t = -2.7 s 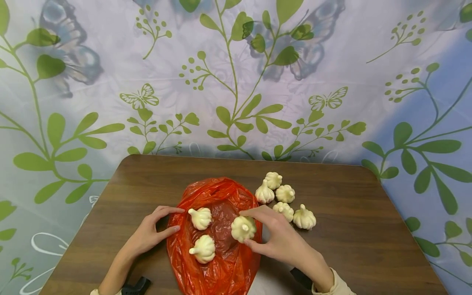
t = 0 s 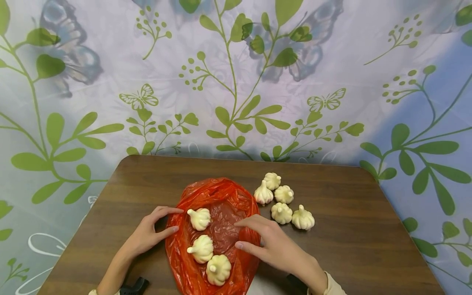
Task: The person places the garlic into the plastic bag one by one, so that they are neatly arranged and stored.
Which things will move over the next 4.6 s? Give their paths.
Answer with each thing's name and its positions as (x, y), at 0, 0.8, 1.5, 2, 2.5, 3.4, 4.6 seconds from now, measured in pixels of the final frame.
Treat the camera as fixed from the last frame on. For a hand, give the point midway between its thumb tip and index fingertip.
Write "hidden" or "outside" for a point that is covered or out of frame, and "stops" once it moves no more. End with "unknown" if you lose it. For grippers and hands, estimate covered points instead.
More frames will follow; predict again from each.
right hand: (237, 236) (266, 222) (291, 212) (305, 208) (307, 208) (304, 217) (310, 212)

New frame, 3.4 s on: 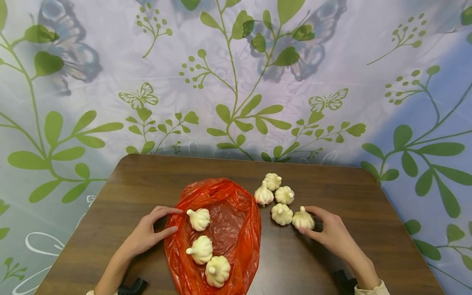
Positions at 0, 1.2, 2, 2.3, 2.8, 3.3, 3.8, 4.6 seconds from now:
white garlic bulb: (303, 220) (307, 214) (304, 207) (299, 203) (288, 198) (269, 196) (257, 196) (230, 201)
right hand: (305, 219) (310, 213) (307, 207) (302, 203) (291, 199) (274, 197) (258, 198) (230, 201)

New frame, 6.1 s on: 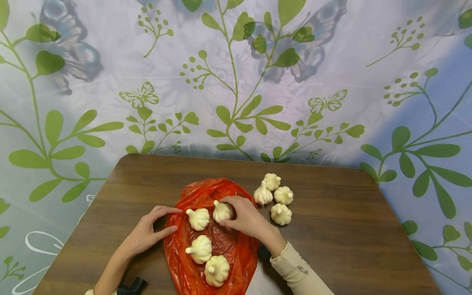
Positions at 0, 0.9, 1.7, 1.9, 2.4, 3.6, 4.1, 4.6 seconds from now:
right hand: (221, 213) (226, 208) (238, 207) (243, 208) (260, 208) (295, 209) (289, 214) (285, 218)

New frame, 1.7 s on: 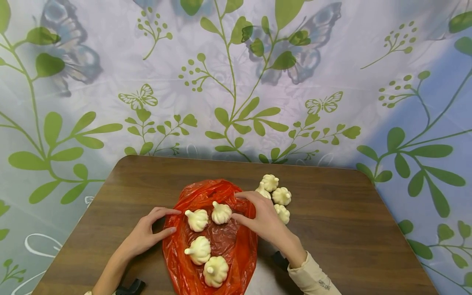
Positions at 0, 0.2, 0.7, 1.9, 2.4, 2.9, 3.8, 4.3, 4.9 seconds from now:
white garlic bulb: (282, 214) (282, 214) (282, 214) (282, 214) (282, 214) (278, 216) (276, 220) (278, 214) (264, 212)
right hand: (236, 207) (242, 208) (258, 209) (293, 209) (287, 214) (283, 218) (278, 222) (281, 216) (267, 214)

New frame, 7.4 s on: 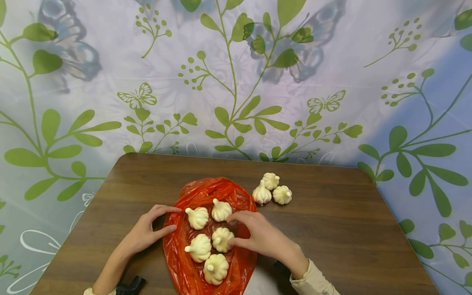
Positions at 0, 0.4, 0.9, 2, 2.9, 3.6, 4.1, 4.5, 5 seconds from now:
right hand: (230, 233) (236, 224) (247, 212) (284, 191) (305, 189) (290, 194) (284, 195) (285, 195) (292, 189)

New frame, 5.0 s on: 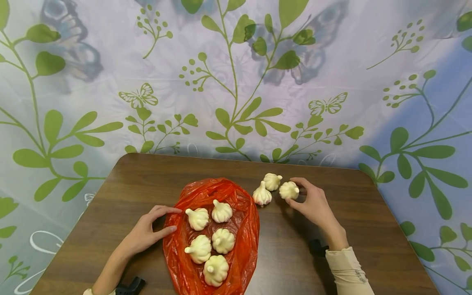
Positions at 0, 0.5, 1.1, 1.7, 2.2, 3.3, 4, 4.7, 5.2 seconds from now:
white garlic bulb: (289, 191) (281, 190) (253, 194) (240, 198) (239, 201) stops
right hand: (292, 191) (284, 190) (256, 194) (242, 198) (241, 203) (255, 192) (271, 191) (264, 198) (265, 199)

